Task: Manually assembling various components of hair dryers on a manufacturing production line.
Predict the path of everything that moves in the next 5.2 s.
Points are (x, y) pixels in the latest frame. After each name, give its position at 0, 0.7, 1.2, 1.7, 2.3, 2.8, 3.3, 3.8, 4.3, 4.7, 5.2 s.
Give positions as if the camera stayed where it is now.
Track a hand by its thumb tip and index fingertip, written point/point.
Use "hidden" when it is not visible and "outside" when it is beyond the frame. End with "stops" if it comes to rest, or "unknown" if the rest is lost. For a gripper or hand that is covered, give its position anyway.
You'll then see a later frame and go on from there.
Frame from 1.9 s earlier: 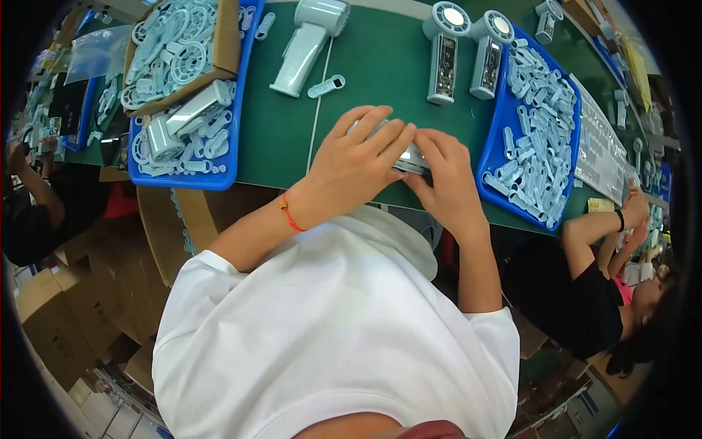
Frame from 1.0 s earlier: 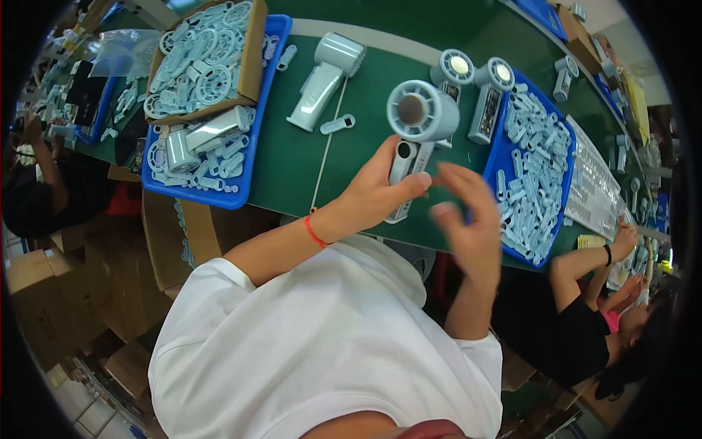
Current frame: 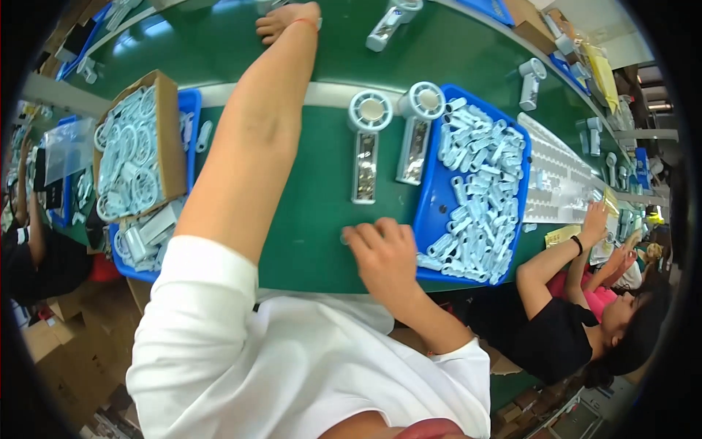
pale blue handheld dryer: (272, 7) (332, 211) (349, 221) (344, 218) (350, 228) (360, 243) (360, 254) (351, 239) (325, 248) (324, 248) (310, 259)
small pale blue oblong cover plate: hidden (371, 235) (356, 240) (351, 235) (359, 242) (361, 248) hidden hidden hidden hidden (336, 253)
left hand: (307, 9)/(273, 21) (349, 258)/(334, 197) (357, 263)/(332, 205) (346, 253)/(323, 206) (350, 262)/(339, 219) (358, 273)/(360, 237) (356, 273)/(344, 226) (325, 293)/(331, 293) (332, 256)/(335, 229) (332, 247)/(334, 228) (315, 264)/(277, 208)
right hand: (358, 245)/(352, 233) (369, 241)/(373, 215) (355, 241)/(364, 229) (349, 235)/(357, 227) (361, 248)/(362, 203) (364, 258)/(358, 202) (338, 258)/(350, 202) (323, 238)/(328, 224) (352, 259)/(347, 227) (349, 252)/(349, 227) (341, 261)/(351, 225)

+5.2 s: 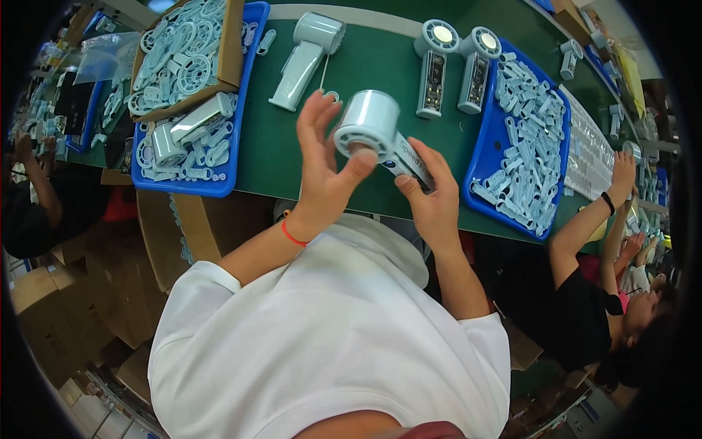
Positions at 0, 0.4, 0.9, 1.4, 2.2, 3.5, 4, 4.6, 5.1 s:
pale blue handheld dryer: (384, 140) (399, 71) outside (508, 17) stops
pale blue handheld dryer: hidden hidden outside outside (392, 113) (420, 134) (430, 140) (441, 171) (375, 130)
small pale blue oblong cover plate: (395, 165) (397, 104) (405, 22) outside hidden hidden hidden hidden hidden
small pale blue oblong cover plate: hidden hidden (499, 140) (510, 136) (420, 150) (415, 163) (419, 166) hidden hidden
left hand: (380, 160)/(343, 101) (424, 132)/(407, 85) outside outside (402, 167)/(377, 105) (410, 180)/(404, 134) (410, 182)/(409, 127) (361, 159)/(361, 135) (391, 189)/(410, 154)
right hand: (397, 178)/(411, 141) (496, 139)/(502, 123) (502, 152)/(503, 143) (513, 147)/(514, 130) (419, 151)/(423, 125) (420, 161)/(418, 125) (430, 163)/(416, 116) (402, 156)/(421, 140) (402, 171)/(398, 121)

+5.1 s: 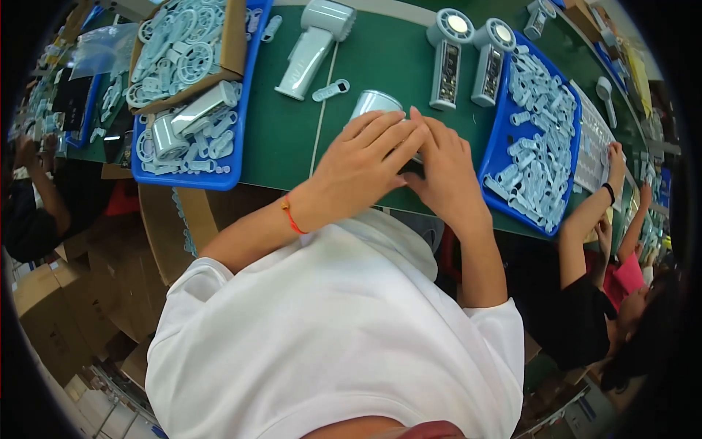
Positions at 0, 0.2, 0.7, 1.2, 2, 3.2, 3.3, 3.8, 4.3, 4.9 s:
pale blue handheld dryer: (389, 123) (400, 129) (400, 128) (403, 131) (408, 131) (412, 134) (404, 133) (413, 135) (428, 129) (436, 129)
left hand: (404, 185)/(426, 150) (398, 163)/(424, 124) (399, 154)/(413, 128) (397, 145)/(411, 126) (401, 138)/(410, 129) (395, 147)/(418, 123) (402, 141)/(413, 127) (413, 140)/(411, 129) (405, 152)/(392, 113) (406, 168)/(424, 148)
right hand: (415, 166)/(413, 114) (421, 171)/(425, 130) (415, 164)/(426, 131) (414, 163)/(429, 132) (413, 164)/(429, 132) (420, 168)/(433, 134) (421, 170)/(434, 135) (425, 169)/(435, 135) (418, 176)/(450, 137) (412, 171)/(458, 131)

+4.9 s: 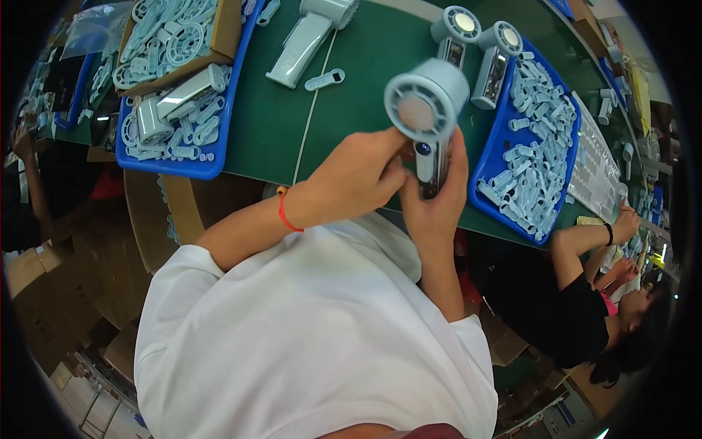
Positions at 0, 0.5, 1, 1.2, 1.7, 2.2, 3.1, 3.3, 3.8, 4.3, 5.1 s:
pale blue handheld dryer: (429, 126) (456, 173) (432, 192) (437, 154) (479, 131) (453, 128) (480, 141) (478, 144) (383, 156) (383, 155) (377, 152)
pale blue dryer with open handle: hidden outside outside outside (400, 26) (397, 46) stops
small pale blue oblong cover plate: (424, 160) hidden hidden hidden (466, 151) (432, 151) (466, 168) (461, 169) hidden hidden hidden
left hand: (395, 165)/(414, 145) outside outside outside (414, 75)/(394, 56) (427, 169)/(448, 134) (424, 206)/(450, 128) (428, 203)/(451, 131) (371, 177)/(385, 138) (385, 171)/(377, 138) (386, 164)/(376, 136)
right hand: (401, 168)/(452, 130) (419, 153)/(432, 140) (411, 159)/(427, 153) (403, 145)/(411, 136) (430, 177)/(450, 132) (416, 175)/(483, 129) (467, 188)/(448, 125) (466, 185)/(445, 125) (397, 179)/(396, 135) (400, 169)/(398, 135) (396, 168)/(393, 134)

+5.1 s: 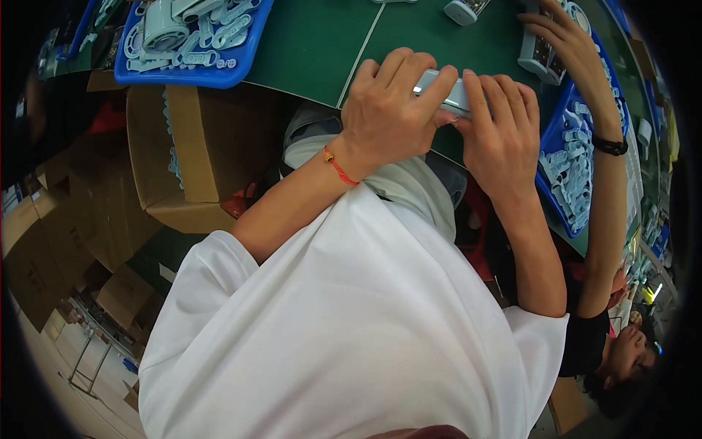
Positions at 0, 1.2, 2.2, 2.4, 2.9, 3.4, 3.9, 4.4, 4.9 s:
pale blue handheld dryer: (448, 93) (446, 96) (491, 80) (480, 75) (513, 132) (556, 122) (532, 90) (547, 161) (518, 123)
left hand: (455, 108)/(452, 75) (439, 116)/(450, 76) (455, 126)/(463, 101) (451, 110)/(464, 90) (583, 21)/(584, 3) outside (466, 52)/(445, 9) (436, 80)/(433, 71) (436, 81)/(433, 74)
right hand: (462, 117)/(471, 78) (462, 119)/(464, 74) (516, 98)/(478, 70) (507, 97)/(475, 76) (472, 118)/(502, 101) (501, 89)/(527, 78) (490, 74)/(504, 75) (477, 104)/(508, 94) (450, 111)/(475, 89)

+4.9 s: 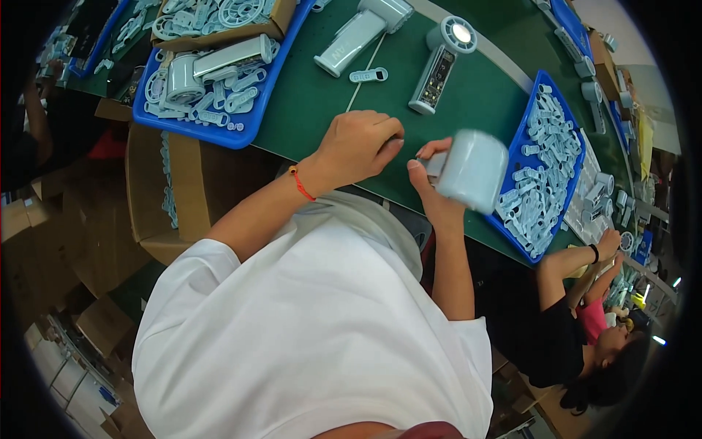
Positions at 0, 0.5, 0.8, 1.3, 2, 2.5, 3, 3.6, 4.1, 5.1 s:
pale blue handheld dryer: (466, 170) (406, 148) (414, 152) (418, 155) (414, 143) (404, 139) (410, 129) (437, 151) (444, 154) (470, 180)
left hand: (397, 143)/(394, 137) (403, 183)/(430, 154) (405, 170)/(427, 147) (405, 168)/(428, 144) (417, 156)/(416, 145) (416, 160)/(413, 151) (427, 162)/(428, 144) (418, 174)/(405, 125) (418, 171)/(437, 153) (400, 147)/(404, 141)
right hand: (409, 166)/(429, 146) (418, 189)/(427, 142) (420, 188)/(437, 155) (426, 187)/(441, 154) (430, 178)/(445, 152) (428, 179)/(439, 155) (434, 175)/(451, 156) (424, 195)/(452, 169) (408, 190)/(452, 166) (420, 175)/(464, 147)

